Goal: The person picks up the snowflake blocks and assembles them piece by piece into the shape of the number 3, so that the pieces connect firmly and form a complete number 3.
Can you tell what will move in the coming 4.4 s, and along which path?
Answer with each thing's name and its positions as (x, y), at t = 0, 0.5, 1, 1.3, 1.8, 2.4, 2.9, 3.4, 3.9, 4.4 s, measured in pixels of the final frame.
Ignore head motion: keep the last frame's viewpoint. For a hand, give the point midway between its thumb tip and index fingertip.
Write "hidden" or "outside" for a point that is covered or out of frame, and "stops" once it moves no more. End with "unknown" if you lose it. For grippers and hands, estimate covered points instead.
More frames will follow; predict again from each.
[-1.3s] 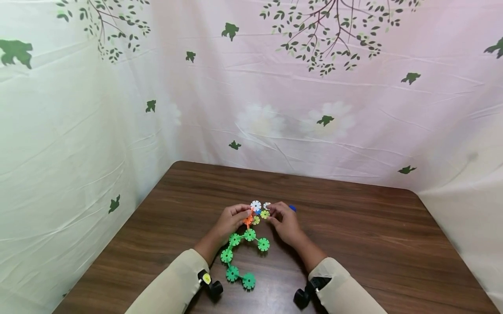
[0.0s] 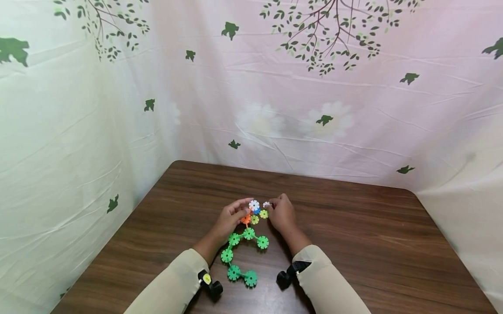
white snowflake block: (267, 205) (268, 205) (268, 204) (267, 205) (265, 204) (265, 207) (263, 206) (257, 204) stops
right hand: (270, 205) (271, 205) (271, 206) (270, 208) (268, 208) (268, 210) (267, 208) (269, 210) stops

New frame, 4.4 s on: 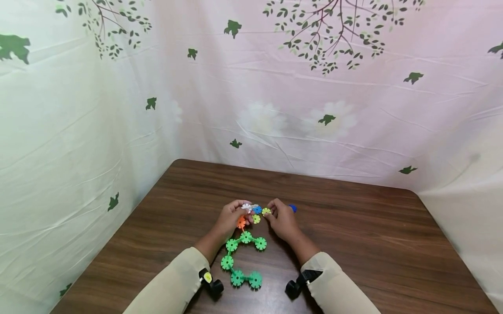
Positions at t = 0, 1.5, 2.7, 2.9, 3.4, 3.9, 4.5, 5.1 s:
yellow snowflake block: (266, 211) (260, 207) (256, 204) (255, 203) (252, 202) stops
yellow snowflake block: (256, 219) (256, 219) (256, 219) (256, 219) (256, 219) (257, 218) (258, 212) (260, 207)
right hand: (269, 213) (263, 208) (264, 210) (263, 215) (260, 221) (262, 222) (262, 216) (265, 210)

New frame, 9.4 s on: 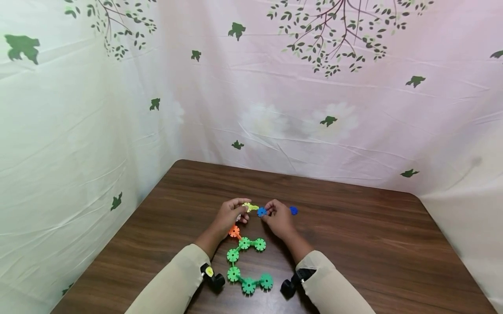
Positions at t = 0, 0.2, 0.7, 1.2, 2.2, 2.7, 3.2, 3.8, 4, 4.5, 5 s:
right hand: (267, 215) (268, 210) (267, 209) (266, 211) (265, 212) (266, 213) (271, 214) (283, 211) (287, 209) (297, 209) (299, 211)

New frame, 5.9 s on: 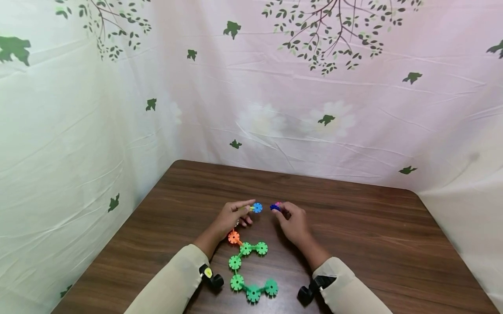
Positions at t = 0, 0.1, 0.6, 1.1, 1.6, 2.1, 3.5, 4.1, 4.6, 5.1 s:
snowflake block assembly: (246, 249) (246, 249) (249, 250) (251, 251) (253, 253) (254, 250) (255, 254) stops
dark blue snowflake block: (275, 208) (273, 209) (268, 212) (268, 213) (269, 213) (267, 210) stops
pink snowflake block: (279, 205) (279, 205) (279, 205) (279, 205) (279, 205) (279, 205) (284, 209) (282, 214) (275, 215) (273, 217)

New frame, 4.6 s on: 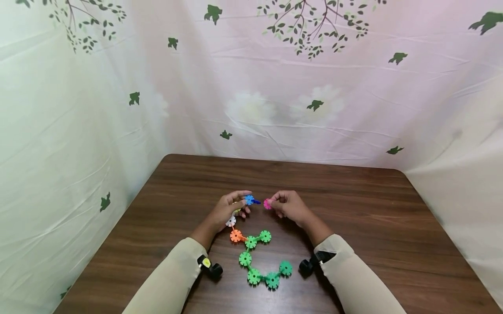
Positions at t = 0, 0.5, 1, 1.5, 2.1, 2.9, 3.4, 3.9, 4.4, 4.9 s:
right hand: (273, 205) (272, 208) (270, 209) (270, 209) (270, 210) (273, 203) (270, 218) (255, 237) stops

